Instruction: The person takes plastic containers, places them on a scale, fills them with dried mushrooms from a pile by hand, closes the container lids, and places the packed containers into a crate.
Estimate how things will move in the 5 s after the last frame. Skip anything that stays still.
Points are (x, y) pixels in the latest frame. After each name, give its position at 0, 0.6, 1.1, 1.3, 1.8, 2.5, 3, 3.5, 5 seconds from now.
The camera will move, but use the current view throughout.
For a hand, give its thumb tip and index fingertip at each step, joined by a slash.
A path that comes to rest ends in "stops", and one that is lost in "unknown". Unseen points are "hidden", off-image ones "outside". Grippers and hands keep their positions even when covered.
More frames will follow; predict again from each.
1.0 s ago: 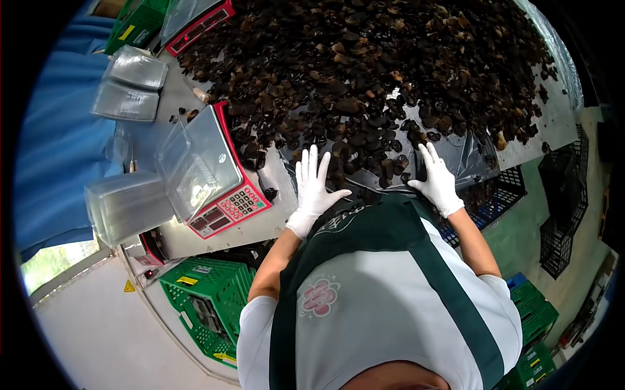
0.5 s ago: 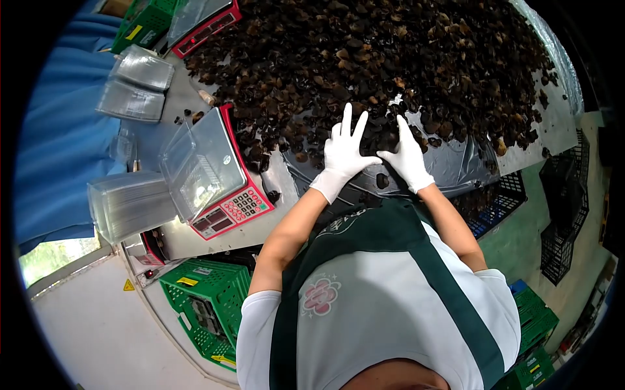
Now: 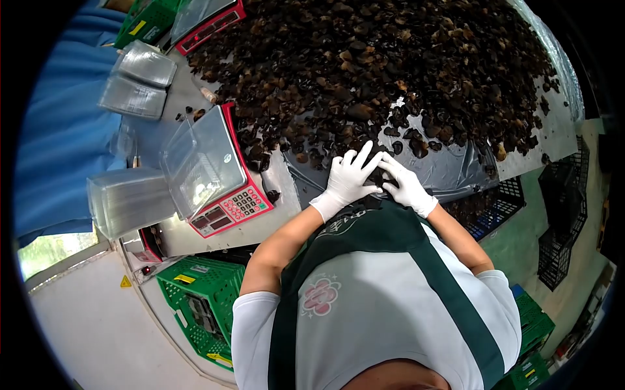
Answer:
handful of dried mushrooms: (363, 166) (364, 150) (261, 142) (180, 166) (196, 183) (192, 184) (192, 184) (192, 184) hidden
handful of dried mushrooms: hidden hidden hidden hidden hidden (352, 143) (361, 162) (355, 165) (183, 188)
left hand: (374, 189)/(380, 153) (369, 157)/(371, 139) (259, 132)/(250, 126) (165, 158)/(157, 155) (201, 182)/(190, 171) (378, 156)/(364, 113) (356, 161)/(365, 149) (372, 197)/(372, 151) (188, 192)/(166, 172)
right hand: (385, 184)/(378, 159) (402, 169)/(407, 143) (389, 169)/(395, 144) (389, 156)/(393, 131) (358, 124)/(360, 98) (416, 152)/(421, 137) (420, 155)/(423, 140) (406, 162)/(409, 144) (286, 186)/(279, 177)

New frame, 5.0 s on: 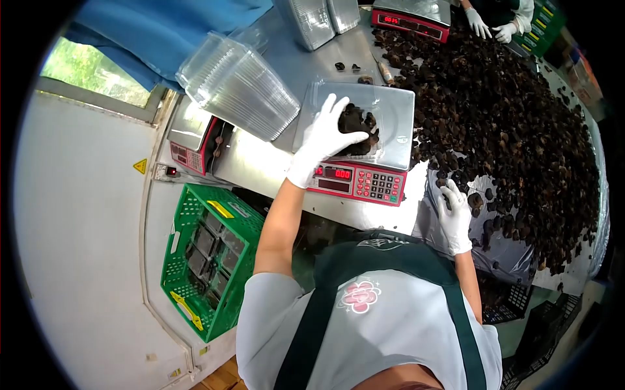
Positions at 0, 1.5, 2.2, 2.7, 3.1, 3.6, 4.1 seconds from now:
clear plastic clamshell container: (352, 125) (352, 125) (347, 132) (351, 135) (353, 138) (356, 140) (350, 205)
left hand: (365, 137)/(345, 100) (322, 126)/(320, 113) (285, 120)/(295, 113) (313, 156)/(314, 153) (313, 164)/(312, 159) (317, 174)/(314, 167) (303, 182)/(294, 181)
right hand: (441, 199)/(443, 188) (442, 146)/(448, 139) (384, 114)/(383, 113) (379, 150)/(381, 155) (382, 160)/(384, 160) (389, 160)/(392, 160) (385, 169)/(388, 173)

